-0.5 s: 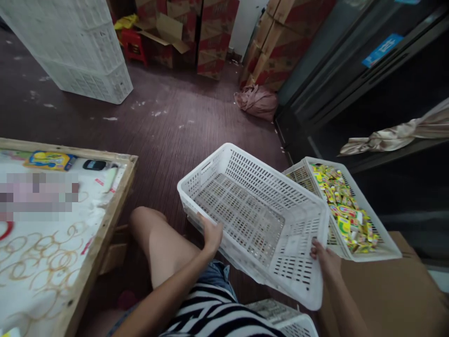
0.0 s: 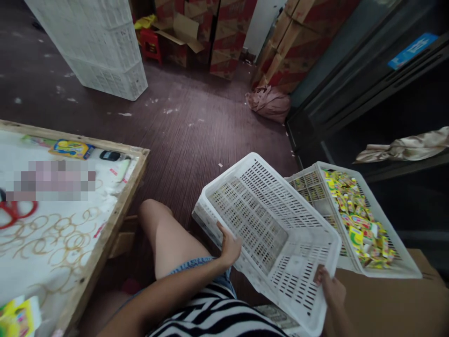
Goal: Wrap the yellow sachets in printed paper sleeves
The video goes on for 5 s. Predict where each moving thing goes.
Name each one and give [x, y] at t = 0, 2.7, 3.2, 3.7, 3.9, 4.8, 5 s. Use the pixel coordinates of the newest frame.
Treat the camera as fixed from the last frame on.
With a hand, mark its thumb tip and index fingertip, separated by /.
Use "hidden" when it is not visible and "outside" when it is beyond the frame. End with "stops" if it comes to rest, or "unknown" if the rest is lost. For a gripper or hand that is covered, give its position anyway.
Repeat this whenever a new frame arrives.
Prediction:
white plastic basket: [270, 239] outside stops
right hand: [323, 269]/[324, 281] outside outside outside outside outside outside

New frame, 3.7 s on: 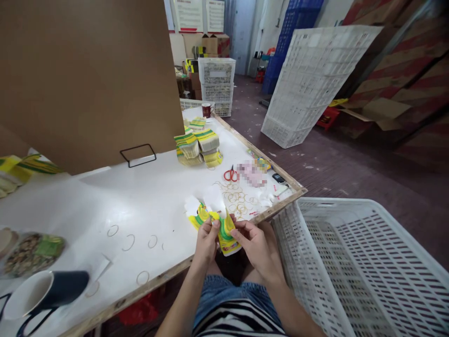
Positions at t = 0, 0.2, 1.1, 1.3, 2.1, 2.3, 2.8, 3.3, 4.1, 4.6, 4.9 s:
yellow-green printed paper sleeve: [226, 231] [228, 229] [236, 252] [236, 250] [237, 243] [241, 247] [336, 237] stops
yellow-green printed paper sleeve: hidden hidden hidden hidden hidden hidden [207, 214] [212, 215] [229, 228] [234, 228] [244, 245]
left hand: [221, 220]/[224, 220] [226, 220]/[222, 215] [239, 251]/[232, 221] [240, 248]/[236, 224] [242, 241]/[237, 219] [248, 244]/[243, 222] [215, 228]/[215, 217] [206, 226]/[197, 212] [221, 230]/[226, 226] [229, 228]/[213, 211] [236, 244]/[231, 225]
right hand: [231, 230]/[231, 228] [235, 228]/[236, 231] [248, 231]/[246, 221] [254, 230]/[246, 226] [246, 230]/[243, 218] [252, 226]/[246, 221] [272, 214]/[272, 213] [223, 216]/[222, 216] [231, 235]/[232, 230] [237, 234]/[239, 228] [245, 235]/[240, 226]

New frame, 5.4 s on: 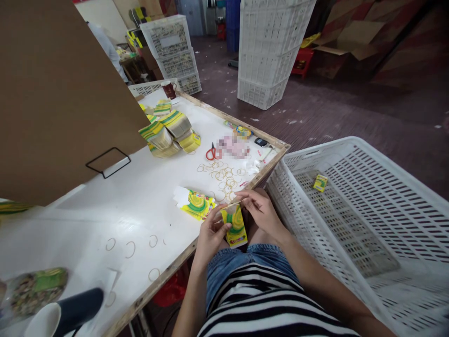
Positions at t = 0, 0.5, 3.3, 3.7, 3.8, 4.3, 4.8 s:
yellow-green printed paper sleeve: [234, 226] [234, 223] [333, 210] stops
yellow-green printed paper sleeve: hidden hidden [196, 208] [197, 207] [196, 208] [209, 222] [212, 215]
right hand: [241, 201]/[235, 198] [235, 214]/[233, 202] [221, 205]/[218, 204] [207, 209]/[210, 201] [208, 208]/[211, 204] [221, 218]/[220, 211] [222, 217]/[225, 219]

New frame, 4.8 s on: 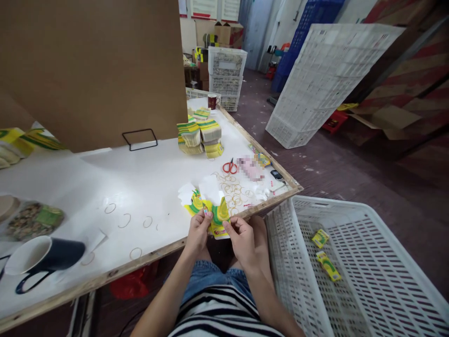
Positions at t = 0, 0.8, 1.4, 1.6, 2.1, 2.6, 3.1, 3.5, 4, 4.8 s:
yellow-green printed paper sleeve: [217, 215] [232, 232] [231, 226] [229, 226] [290, 201] [307, 242] stops
yellow-green printed paper sleeve: hidden [199, 202] [199, 202] [199, 202] [199, 202] [199, 203] [213, 210] [215, 209] [222, 220] [227, 225]
left hand: [214, 212]/[217, 209] [230, 231]/[226, 209] [229, 230]/[231, 208] [228, 225]/[228, 206] [231, 218]/[225, 196] [212, 220]/[215, 213] [209, 212]/[217, 204] [213, 208]/[216, 205] [221, 222]/[219, 206] [226, 225]/[227, 207]
right hand: [223, 222]/[225, 226] [238, 215]/[235, 218] [234, 221]/[234, 210] [232, 220]/[233, 208] [298, 211]/[295, 205] [210, 208]/[211, 206] [222, 213]/[222, 211] [221, 217]/[224, 219] [230, 214]/[228, 205] [229, 220]/[230, 211]

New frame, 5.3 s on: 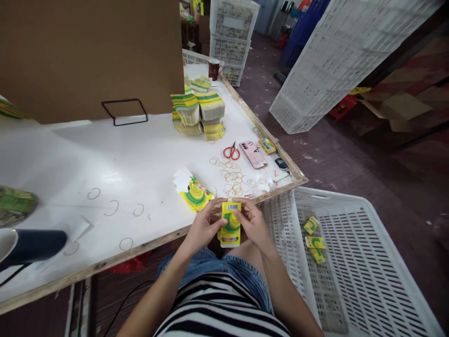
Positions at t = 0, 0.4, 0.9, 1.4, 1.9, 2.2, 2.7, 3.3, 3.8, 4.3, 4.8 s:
yellow-green printed paper sleeve: [230, 224] [349, 227] [313, 239] stops
yellow-green printed paper sleeve: [196, 193] [196, 193] [207, 193] [209, 207] [210, 220] [212, 212] [220, 224] [224, 225] stops
left hand: [230, 221]/[229, 200] [215, 209]/[216, 203] [192, 202]/[188, 189] [205, 207]/[210, 199] [208, 218]/[218, 214] [214, 206]/[213, 204] [221, 222]/[219, 202] [223, 223]/[223, 204] [225, 223]/[224, 202] [227, 222]/[224, 198] [225, 220]/[222, 199]
right hand: [235, 211]/[234, 203] [238, 199]/[241, 192] [222, 198]/[224, 197] [216, 213]/[216, 210] [219, 215]/[212, 209] [220, 214]/[220, 221] [231, 214]/[228, 203] [239, 210]/[231, 208] [230, 216]/[232, 202] [228, 214]/[229, 203] [227, 214]/[227, 202]

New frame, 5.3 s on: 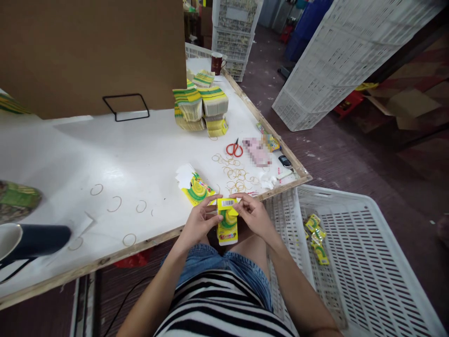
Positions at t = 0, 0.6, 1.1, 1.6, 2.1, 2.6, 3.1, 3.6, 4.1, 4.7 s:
yellow-green printed paper sleeve: [227, 221] [229, 222] [356, 226] [318, 243] stops
yellow-green printed paper sleeve: [197, 188] [197, 188] [202, 192] [207, 192] [214, 210] [219, 204] [225, 225] [224, 216] [227, 222] [335, 215]
left hand: [226, 218]/[224, 197] [228, 209]/[230, 200] [206, 208]/[207, 195] [192, 200]/[186, 189] [207, 211]/[214, 203] [217, 207]/[202, 185] [224, 227]/[223, 204] [221, 220]/[223, 199] [226, 223]/[226, 198] [206, 205]/[205, 193]
right hand: [231, 207]/[229, 200] [236, 206]/[234, 203] [218, 194]/[219, 189] [218, 192]/[219, 196] [222, 204]/[222, 204] [225, 207]/[229, 202] [233, 206]/[229, 207] [227, 214]/[226, 198] [234, 207]/[229, 200] [251, 193]/[252, 189]

